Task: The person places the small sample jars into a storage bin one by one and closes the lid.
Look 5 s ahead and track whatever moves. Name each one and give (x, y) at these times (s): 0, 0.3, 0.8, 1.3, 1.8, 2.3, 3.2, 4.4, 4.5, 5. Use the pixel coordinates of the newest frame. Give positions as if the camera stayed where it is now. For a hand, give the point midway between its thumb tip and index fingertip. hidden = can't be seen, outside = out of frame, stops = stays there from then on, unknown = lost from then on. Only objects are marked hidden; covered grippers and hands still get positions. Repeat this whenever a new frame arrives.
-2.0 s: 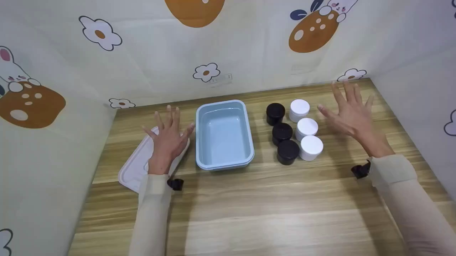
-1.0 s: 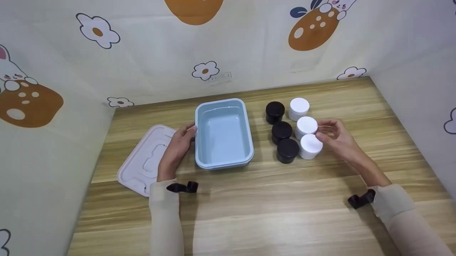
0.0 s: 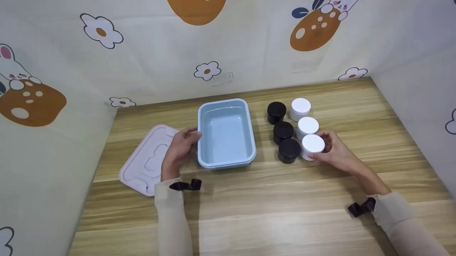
white sample jar: (312, 147) (317, 142) (306, 133) (286, 123) (266, 120) (255, 118) (232, 111) (215, 113) stops
right hand: (310, 147) (315, 142) (305, 133) (286, 124) (264, 119) (252, 117) (228, 111) (211, 113) stops

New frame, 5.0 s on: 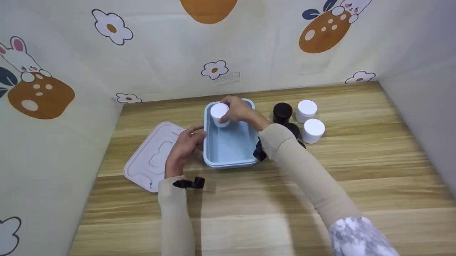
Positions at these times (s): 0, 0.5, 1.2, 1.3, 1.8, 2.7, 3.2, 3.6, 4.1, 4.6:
right hand: (217, 115) (217, 119) (222, 125) (222, 124) (226, 116) (257, 124) (288, 122) (302, 121) (310, 120) (310, 128)

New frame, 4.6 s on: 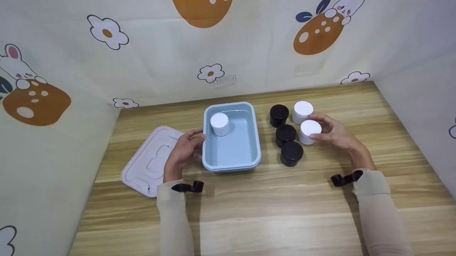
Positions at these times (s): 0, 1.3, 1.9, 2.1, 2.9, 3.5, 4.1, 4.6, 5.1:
white sample jar: (310, 132) (308, 130) (307, 121) (305, 118) (278, 121) (254, 115) (238, 121) (232, 128) (228, 134)
right hand: (307, 129) (305, 131) (303, 123) (300, 120) (275, 121) (251, 113) (234, 123) (227, 129) (225, 135)

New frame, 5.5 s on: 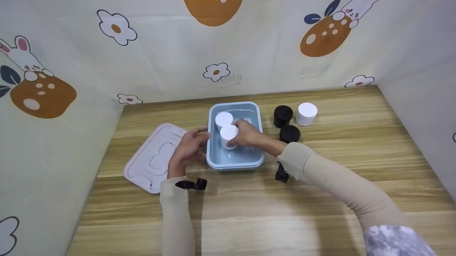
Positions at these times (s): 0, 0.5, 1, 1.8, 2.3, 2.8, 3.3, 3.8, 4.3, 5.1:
right hand: (227, 139) (223, 140) (225, 136) (247, 118) (268, 115) (290, 105) (303, 103) (307, 106) (304, 111) (304, 113)

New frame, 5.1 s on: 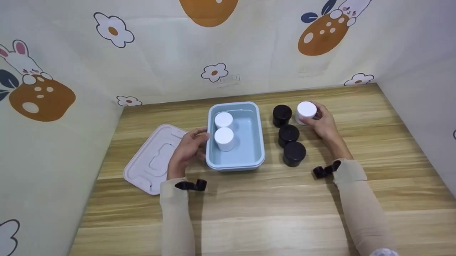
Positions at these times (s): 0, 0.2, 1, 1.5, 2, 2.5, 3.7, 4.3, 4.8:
white sample jar: (306, 112) (306, 111) (300, 102) (284, 107) (269, 116) (248, 133) (229, 151) (226, 153) (225, 155)
right hand: (303, 112) (303, 111) (297, 102) (281, 107) (266, 117) (244, 134) (225, 153) stops

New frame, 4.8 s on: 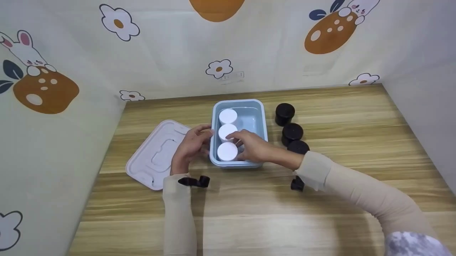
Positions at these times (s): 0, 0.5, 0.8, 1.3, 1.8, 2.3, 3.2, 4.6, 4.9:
right hand: (228, 152) (241, 139) (255, 136) (281, 136) (297, 140) (301, 145) (298, 154) (297, 151) (295, 145)

